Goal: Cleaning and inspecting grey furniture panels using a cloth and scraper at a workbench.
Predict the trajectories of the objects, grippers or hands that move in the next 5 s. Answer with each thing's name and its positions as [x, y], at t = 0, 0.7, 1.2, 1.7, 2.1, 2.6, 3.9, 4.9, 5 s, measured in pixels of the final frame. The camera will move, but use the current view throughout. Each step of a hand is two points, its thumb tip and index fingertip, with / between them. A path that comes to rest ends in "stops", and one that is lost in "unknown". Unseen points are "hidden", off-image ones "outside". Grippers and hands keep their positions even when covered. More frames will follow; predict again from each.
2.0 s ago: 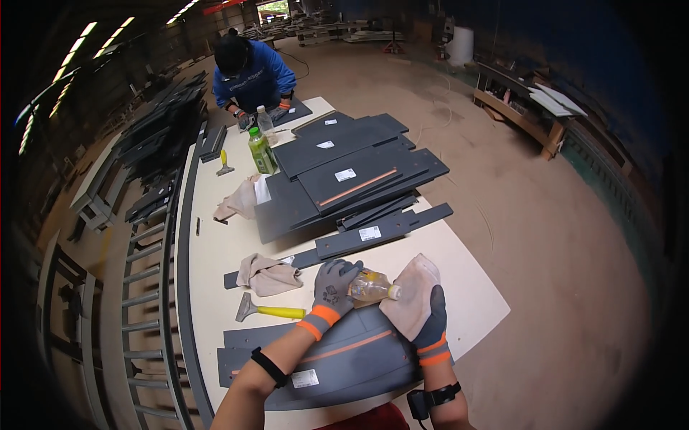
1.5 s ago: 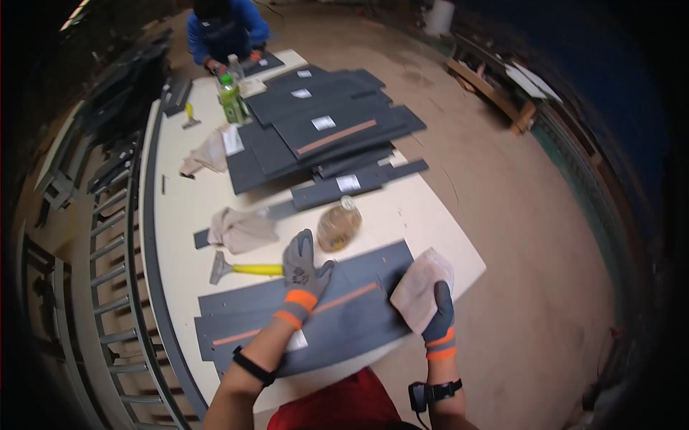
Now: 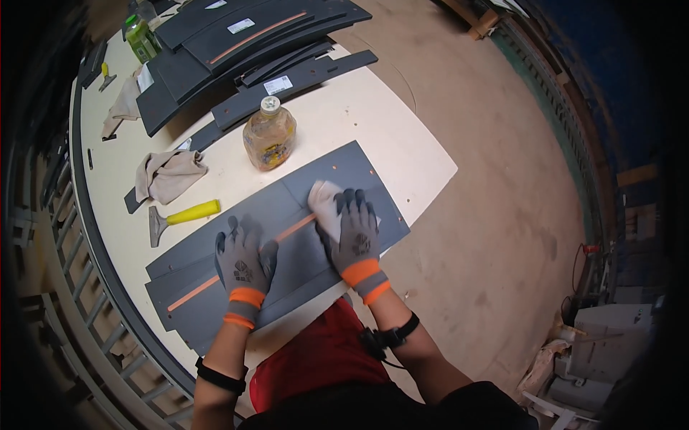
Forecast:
pale pink wiping cloth: [328, 207] [369, 200] [193, 283] [241, 259] [253, 236] [181, 317] [243, 323] [423, 219] [399, 221]
grey panel with orange groove: [264, 263] [264, 263] [264, 263] [260, 275] [259, 269] [282, 251] [272, 249] [262, 258] [258, 262]
left hand: [269, 245]/[255, 226] [215, 279]/[189, 260] [193, 326]/[169, 320] [206, 330]/[188, 325] [202, 326]/[195, 325] [230, 330]/[219, 319] [194, 336]/[201, 320] [178, 344]/[178, 335] [181, 340]/[173, 325]
right hand: [323, 237]/[339, 200] [345, 217]/[352, 201] [205, 305]/[196, 268] [247, 271]/[239, 239] [255, 253]/[250, 226] [202, 331]/[176, 310] [272, 335]/[237, 312] [411, 226]/[406, 226] [375, 243]/[376, 230]

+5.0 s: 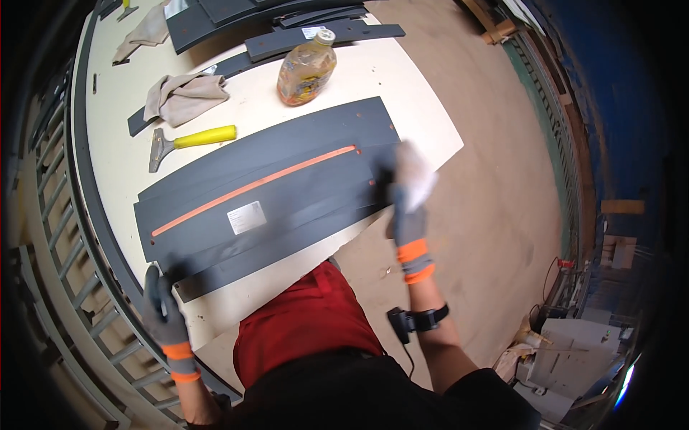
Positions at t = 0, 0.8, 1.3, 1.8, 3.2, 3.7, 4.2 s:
pale pink wiping cloth: [413, 175] [358, 147] [316, 148] [166, 235] [345, 168] [330, 152] [385, 151]
grey panel with orange groove: [258, 205] [258, 205] [258, 205] [267, 209] [249, 204] [244, 207] [254, 202]
left hand: [168, 280]/[161, 262] [249, 193]/[241, 167] [174, 261]/[150, 252] [184, 272]/[189, 267] [169, 253]/[190, 237] [166, 254]/[183, 236] [163, 259]/[177, 239]
right hand: [390, 191]/[389, 183] [337, 168]/[359, 146] [300, 172]/[312, 144] [185, 234]/[170, 210] [319, 194]/[325, 171] [320, 176]/[340, 146] [380, 161]/[393, 146]

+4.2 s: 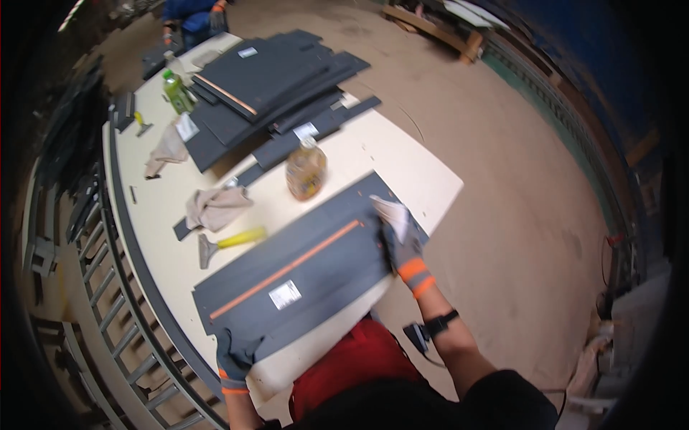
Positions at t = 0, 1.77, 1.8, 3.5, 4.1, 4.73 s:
pale pink wiping cloth: [392, 216] [457, 231] [457, 235] [342, 234] [314, 254] [242, 303]
grey panel with orange groove: [293, 282] [266, 79] stops
left hand: [223, 333]/[234, 318] [314, 262]/[301, 234] [314, 264]/[302, 236] [326, 277]/[305, 255] [309, 284]/[290, 268] [237, 323]/[215, 307]
right hand: [389, 226]/[399, 210] [484, 221]/[465, 210] [484, 225]/[465, 214] [341, 252]/[349, 224] [321, 269]/[329, 237] [259, 312]/[244, 289]

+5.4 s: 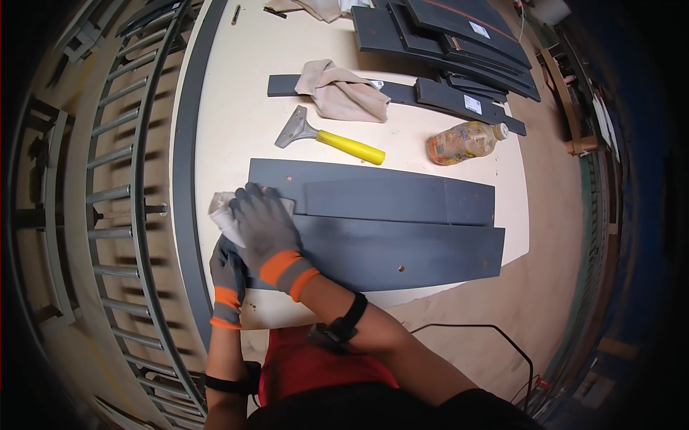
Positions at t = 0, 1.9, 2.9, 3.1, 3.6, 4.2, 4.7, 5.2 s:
pale pink wiping cloth: [231, 215] [254, 223] [319, 273] [477, 246] [404, 252] [391, 262] [391, 260] [284, 288]
grey panel with drilled holes: [371, 252] [382, 232] [382, 238] [376, 238] [380, 234] [371, 234] [371, 230] [369, 236]
left hand: [234, 242]/[231, 233] [233, 261]/[251, 230] [252, 228]/[267, 227] [255, 231]/[268, 229] [259, 244]/[273, 249] [254, 241]/[266, 242] [253, 243]/[265, 243] [249, 256]/[256, 245]
right hand: [246, 237]/[239, 203] [262, 257]/[255, 217] [314, 287]/[313, 251] [469, 248]/[471, 244] [399, 270]/[403, 254] [383, 276]/[404, 245] [383, 276]/[405, 247] [293, 304]/[285, 276]

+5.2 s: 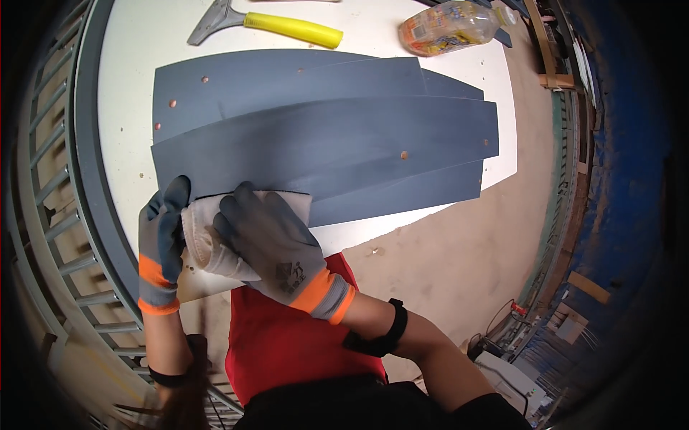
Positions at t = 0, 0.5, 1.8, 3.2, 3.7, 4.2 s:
pale pink wiping cloth: [221, 236] [228, 224] [399, 134] [481, 96] [515, 143] [511, 158]
grey panel with drilled holes: [328, 148] [340, 148] [405, 152] [323, 142] [348, 177] [341, 168]
left hand: [172, 202]/[183, 185] [170, 200]/[185, 192] [320, 128]/[315, 80] [145, 154]/[141, 169] [103, 261]/[113, 222] [93, 248]/[120, 221]
right hand: [237, 257]/[219, 219] [239, 243]/[227, 193] [387, 161]/[414, 126] [477, 93]/[462, 105] [531, 149]/[516, 127] [536, 164]/[519, 142]

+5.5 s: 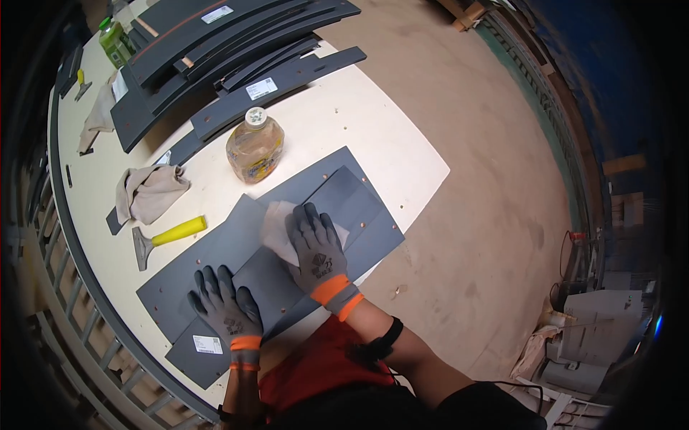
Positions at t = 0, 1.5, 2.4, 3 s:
pale pink wiping cloth: [285, 230] hidden [194, 305] hidden
left hand: [240, 290]/[220, 269] [263, 266]/[243, 245] [197, 309]/[178, 315] [200, 305]/[181, 313]
right hand: [290, 256]/[290, 217] [217, 261]/[203, 233] [262, 300]/[232, 277] [258, 331]/[236, 318]

